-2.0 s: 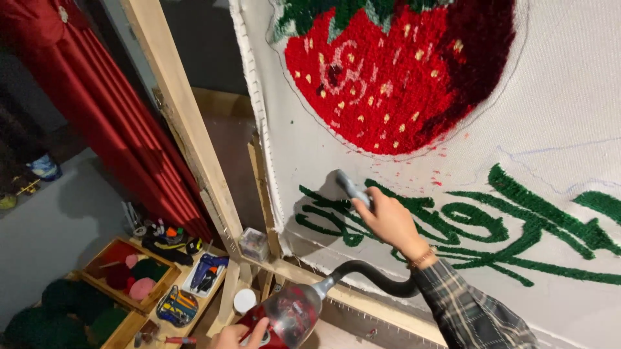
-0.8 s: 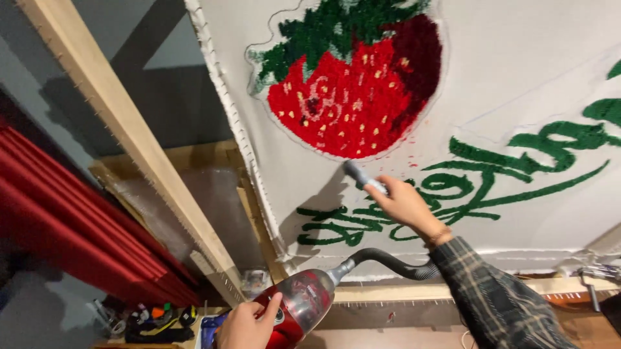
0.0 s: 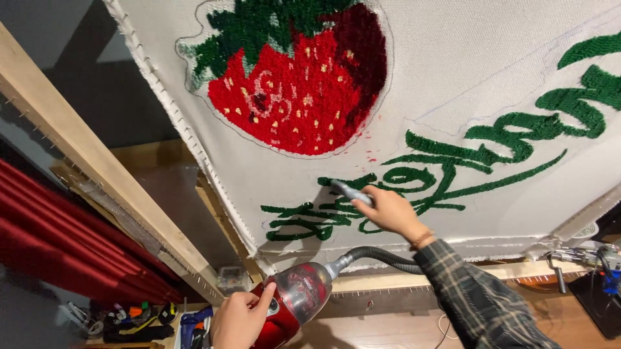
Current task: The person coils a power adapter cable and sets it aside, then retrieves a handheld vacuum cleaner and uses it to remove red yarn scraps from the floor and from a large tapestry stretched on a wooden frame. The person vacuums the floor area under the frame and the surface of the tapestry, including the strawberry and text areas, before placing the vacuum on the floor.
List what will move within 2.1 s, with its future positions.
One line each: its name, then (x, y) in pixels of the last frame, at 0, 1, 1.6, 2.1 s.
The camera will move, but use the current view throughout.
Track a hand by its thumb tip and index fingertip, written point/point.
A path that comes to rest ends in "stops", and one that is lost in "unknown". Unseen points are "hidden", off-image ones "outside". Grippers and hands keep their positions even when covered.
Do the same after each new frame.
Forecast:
red handheld vacuum cleaner with gray hose: (293, 301) (340, 291) (349, 294) (310, 289)
left hand: (272, 282)/(249, 316) (313, 273)/(300, 310) (311, 284)/(292, 317) (284, 275)/(260, 306)
right hand: (354, 203)/(360, 199) (450, 188)/(445, 192) (382, 157)/(381, 159) (351, 171)/(360, 171)

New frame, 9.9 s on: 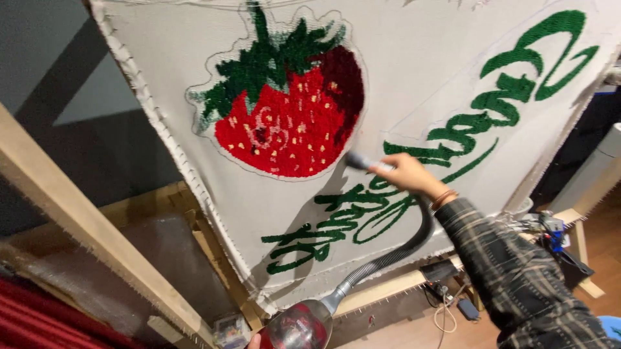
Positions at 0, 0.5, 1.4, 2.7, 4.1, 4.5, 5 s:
red handheld vacuum cleaner with gray hose: (294, 332) (297, 336) outside outside outside outside outside
right hand: (369, 169)/(374, 173) (381, 188)/(385, 197) outside outside outside outside outside

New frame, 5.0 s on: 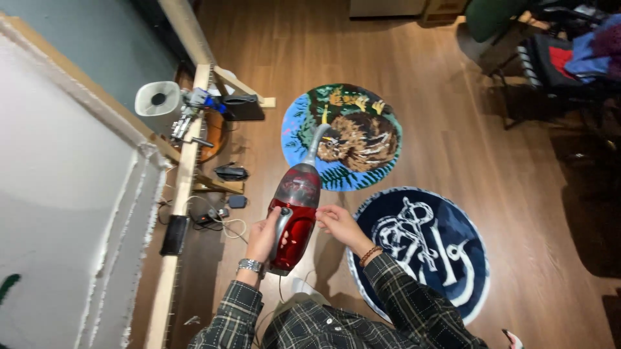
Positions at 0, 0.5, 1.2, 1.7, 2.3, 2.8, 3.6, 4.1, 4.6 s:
red handheld vacuum cleaner with gray hose: (296, 209) (241, 218) (245, 318) (272, 337) outside outside (221, 325) stops
left hand: (280, 209)/(285, 232) (233, 228)/(236, 246) (219, 334)/outside (272, 347)/outside outside outside (228, 332)/(217, 341) (217, 333)/(204, 340) (219, 335)/(204, 336)
right hand: (317, 214)/(317, 211) (271, 192)/(282, 185) (288, 155)/(291, 162) (265, 162)/(270, 161) (255, 239)/(246, 239) (238, 254)/(218, 252) (196, 253)/(187, 263) (196, 257)/(181, 266) (217, 252)/(204, 255)

